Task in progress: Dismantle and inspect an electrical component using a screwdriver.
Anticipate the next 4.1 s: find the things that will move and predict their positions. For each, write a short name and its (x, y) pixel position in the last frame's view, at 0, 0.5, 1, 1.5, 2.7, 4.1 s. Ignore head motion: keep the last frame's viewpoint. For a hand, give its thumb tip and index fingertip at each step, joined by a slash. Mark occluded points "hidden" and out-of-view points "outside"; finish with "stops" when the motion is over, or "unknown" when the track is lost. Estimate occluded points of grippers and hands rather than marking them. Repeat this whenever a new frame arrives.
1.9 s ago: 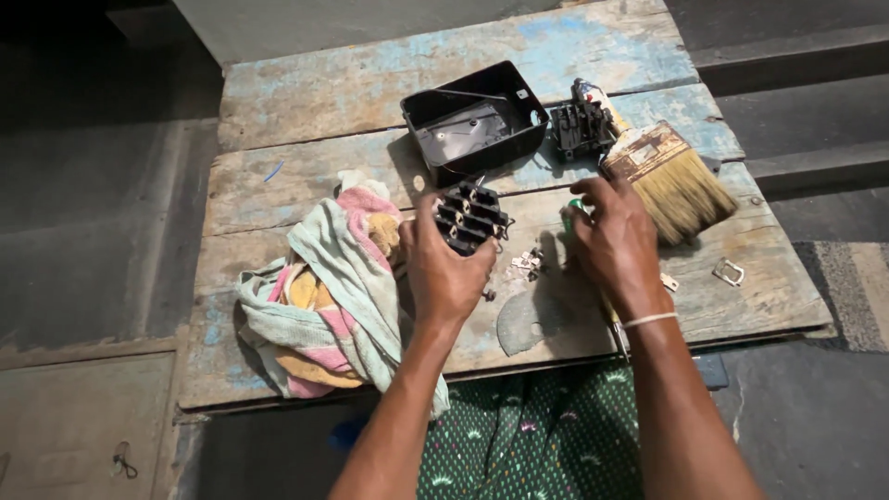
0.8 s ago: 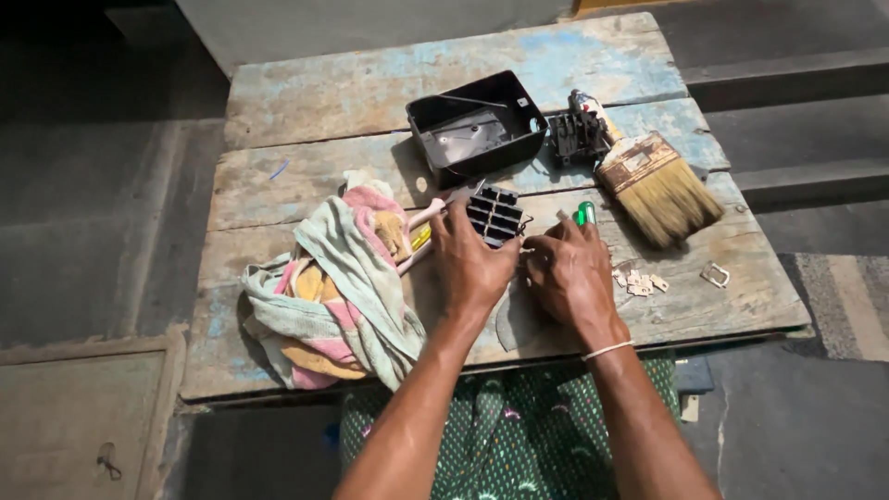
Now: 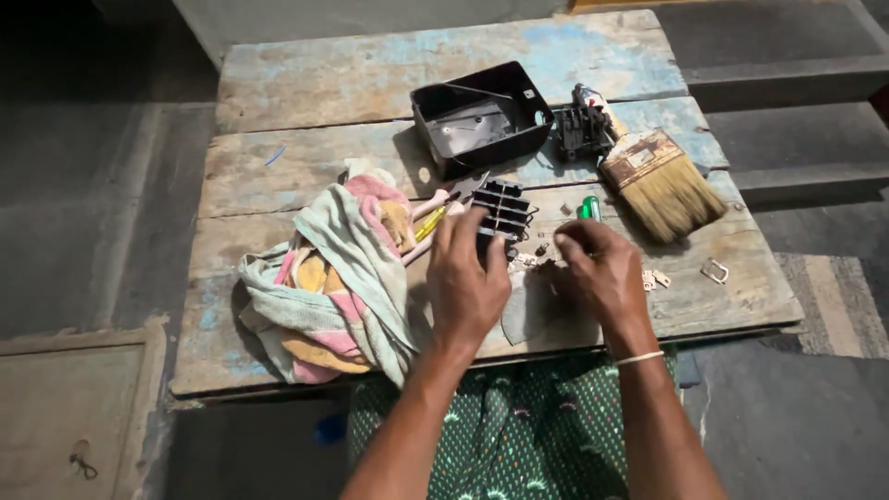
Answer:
small metal contact plate: (561, 243) (548, 267) (547, 268) (541, 261) (543, 256) (550, 262)
left hand: (497, 237)/(478, 209) (545, 277)/(549, 254) (541, 269)/(541, 257) (530, 263)/(535, 248) (537, 261)/(537, 246) (527, 295)/(533, 269)
right hand: (560, 242)/(562, 236) (559, 267)/(554, 251) (568, 269)/(554, 251) (557, 266)/(558, 244) (561, 264)/(548, 251) (567, 279)/(555, 253)

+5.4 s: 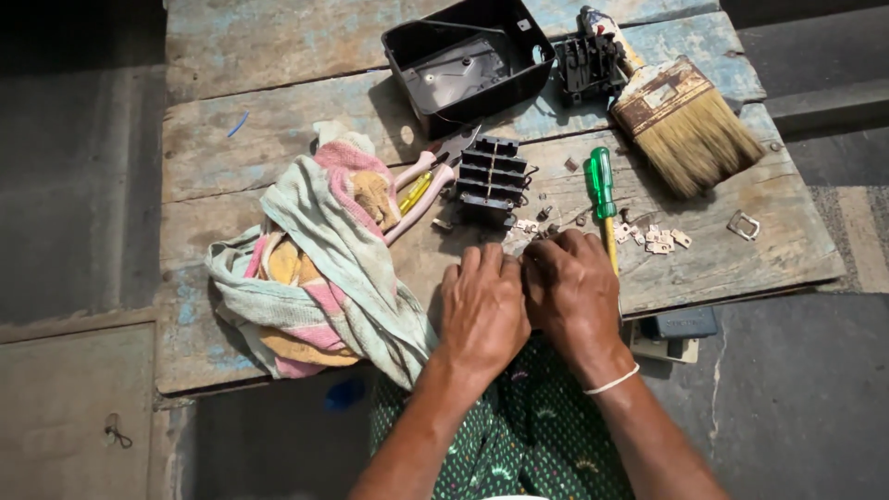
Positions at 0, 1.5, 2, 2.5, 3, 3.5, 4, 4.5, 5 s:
left hand: (513, 287)/(510, 262) (504, 291)/(512, 272) (506, 290)/(511, 270) (506, 290)/(512, 266) (502, 299)/(511, 270) (543, 274)/(541, 248) (536, 258)/(545, 245) (537, 259)/(548, 244) (549, 280)/(552, 250)
right hand: (530, 263)/(534, 250) (539, 285)/(538, 277) (545, 263)/(550, 261) (551, 274)/(551, 266) (528, 287)/(534, 276) (569, 249)/(556, 256) (569, 242)/(554, 255) (570, 249)/(554, 241) (587, 213)/(591, 206)

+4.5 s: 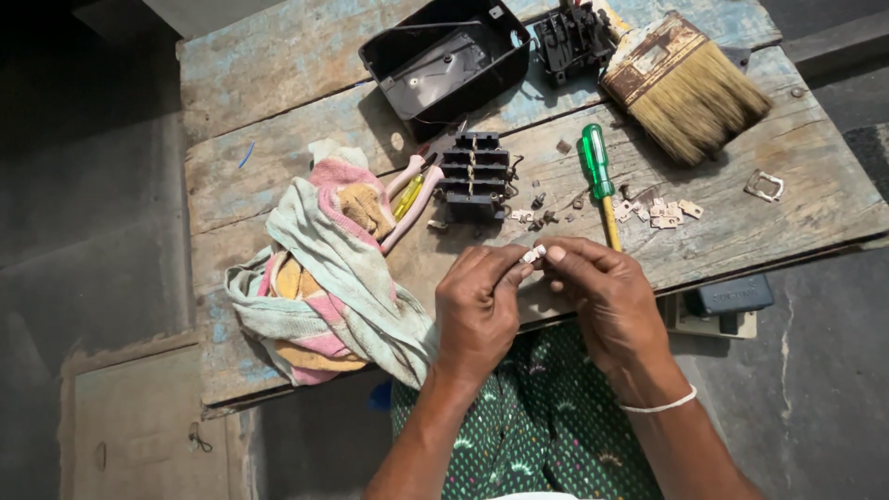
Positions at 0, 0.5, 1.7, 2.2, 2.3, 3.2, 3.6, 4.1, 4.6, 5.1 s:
small metal contact plate: hidden hidden (572, 244) (542, 256) (539, 254) (548, 243) (549, 234) (552, 225) (556, 222) (598, 211)
left hand: (517, 267)/(525, 250) (539, 285)/(537, 253) (569, 256)/(567, 249) (529, 250)/(537, 248) (525, 249)/(533, 248) (451, 217)/(469, 129) (508, 205)/(436, 143) (504, 178)/(426, 158) (498, 203)/(449, 127) (465, 203)/(440, 130)
right hand: (557, 250)/(541, 242) (570, 210)/(573, 202) (582, 245)/(579, 232) (542, 266)/(540, 244) (541, 268)/(538, 239) (557, 253)/(550, 234) (561, 239)/(554, 222) (569, 229)/(559, 221) (569, 225)/(563, 221) (608, 218)/(602, 201)

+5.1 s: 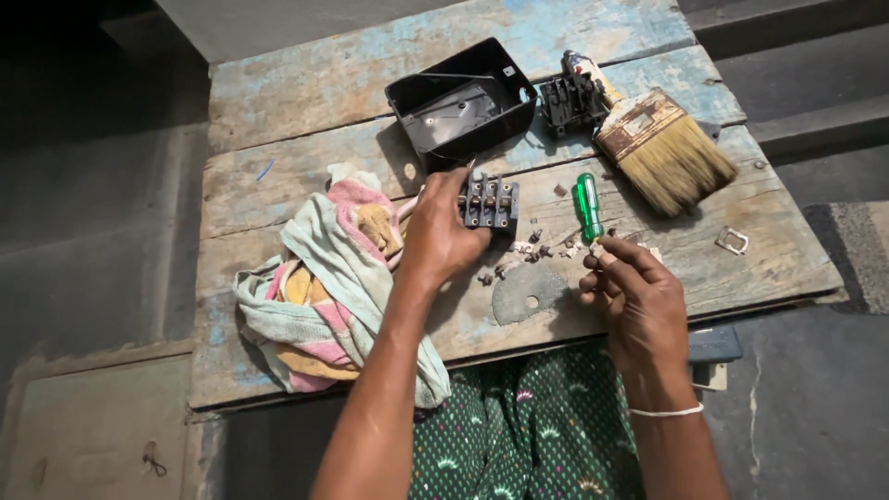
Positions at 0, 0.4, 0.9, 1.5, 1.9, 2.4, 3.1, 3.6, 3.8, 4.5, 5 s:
black ribbed contact block: (488, 207) (472, 204) (479, 215) (495, 227) (490, 230) (494, 239) stops
small metal contact plate: hidden hidden hidden (551, 245) (554, 253) (550, 250) (508, 261) (499, 260) (501, 266) stops
left hand: (477, 232)/(461, 165) (452, 232)/(429, 169) (471, 243)/(445, 180) (494, 252)/(461, 197) (499, 249)/(455, 202) (506, 279)/(454, 207) (476, 260)/(470, 237) (487, 256)/(495, 253) (492, 262)/(503, 256) (486, 260)/(501, 262) (494, 265)/(499, 272)
right hand: (606, 257)/(601, 241) (538, 250)/(535, 238) (536, 242)/(544, 236) (561, 241)/(556, 248) (557, 256)/(561, 241) (552, 258)/(555, 238) (521, 254)/(537, 221) (521, 264)/(506, 273) (515, 268)/(503, 276) (518, 264)/(514, 278) (503, 280)/(501, 281)

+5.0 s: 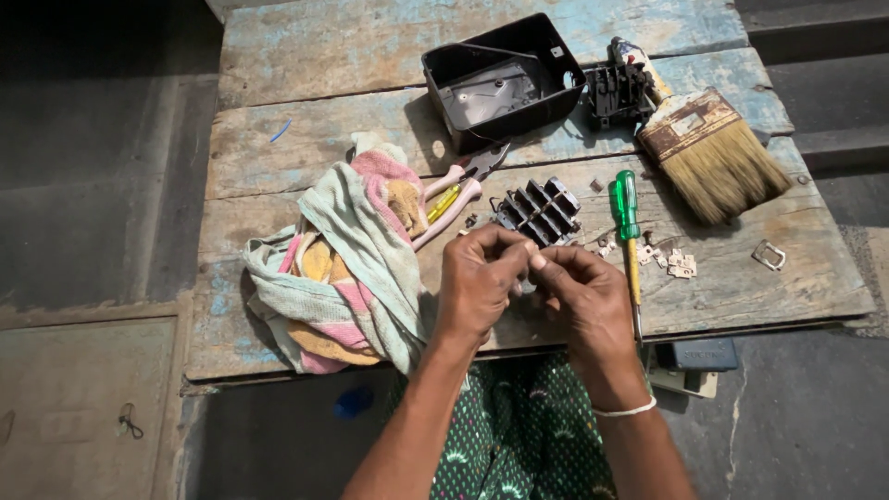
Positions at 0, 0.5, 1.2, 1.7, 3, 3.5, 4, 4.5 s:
black ribbed contact block: (536, 217) (536, 217) (537, 216) (537, 218) (585, 212) stops
small metal contact plate: (535, 251) (532, 257) (535, 240) (529, 236) (513, 244) (547, 239) (548, 236) (524, 227)
pastel striped cloth: (340, 267) (340, 267) (340, 267) (340, 267) (351, 266) (409, 270) (405, 267) (413, 267)
left hand: (530, 245)/(533, 252) (527, 255)/(529, 264) (515, 244)/(515, 216) (518, 246)/(520, 219) (429, 237)/(420, 206) (540, 238)/(544, 216) (518, 235)/(526, 211) (517, 225)/(526, 217)
right hand: (539, 261)/(534, 261) (542, 266)/(535, 269) (547, 246)/(544, 258) (544, 240)/(537, 259) (526, 248)/(525, 256) (552, 249)/(553, 241) (567, 248)/(564, 242) (536, 255)/(542, 227)

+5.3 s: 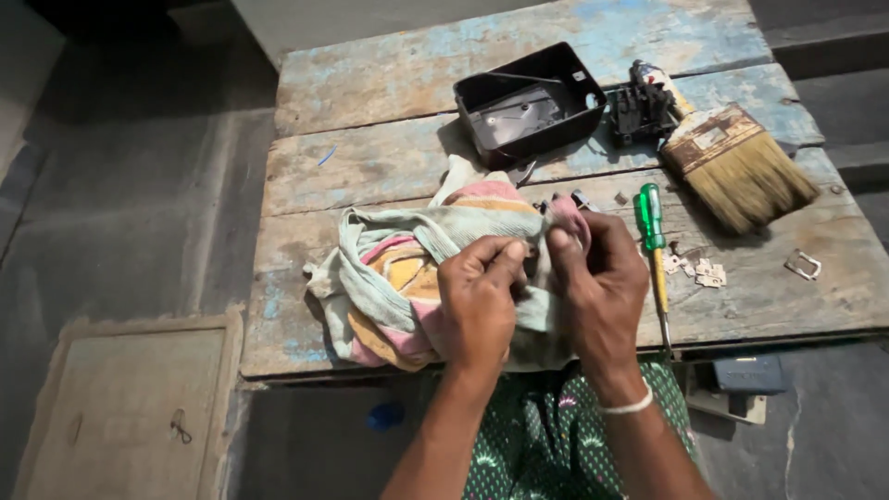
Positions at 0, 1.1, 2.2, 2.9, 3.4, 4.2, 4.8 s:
small metal contact plate: (529, 249) (527, 249) (547, 251) (538, 254) (540, 242) (457, 202) (513, 215)
pastel striped cloth: (431, 275) (430, 274) (440, 280) (442, 267) (446, 267) (453, 271) (386, 277)
left hand: (522, 246)/(532, 250) (516, 251)/(521, 249) (538, 256)/(540, 247) (526, 254)/(527, 259) (531, 245)/(531, 245) (442, 199)/(449, 199) (506, 208)/(508, 200)
right hand: (552, 232)/(557, 228) (576, 217)/(563, 232) (552, 237)/(543, 249) (573, 218)/(565, 233) (551, 245)/(544, 245) (516, 264)/(519, 278) (435, 358)/(432, 310)

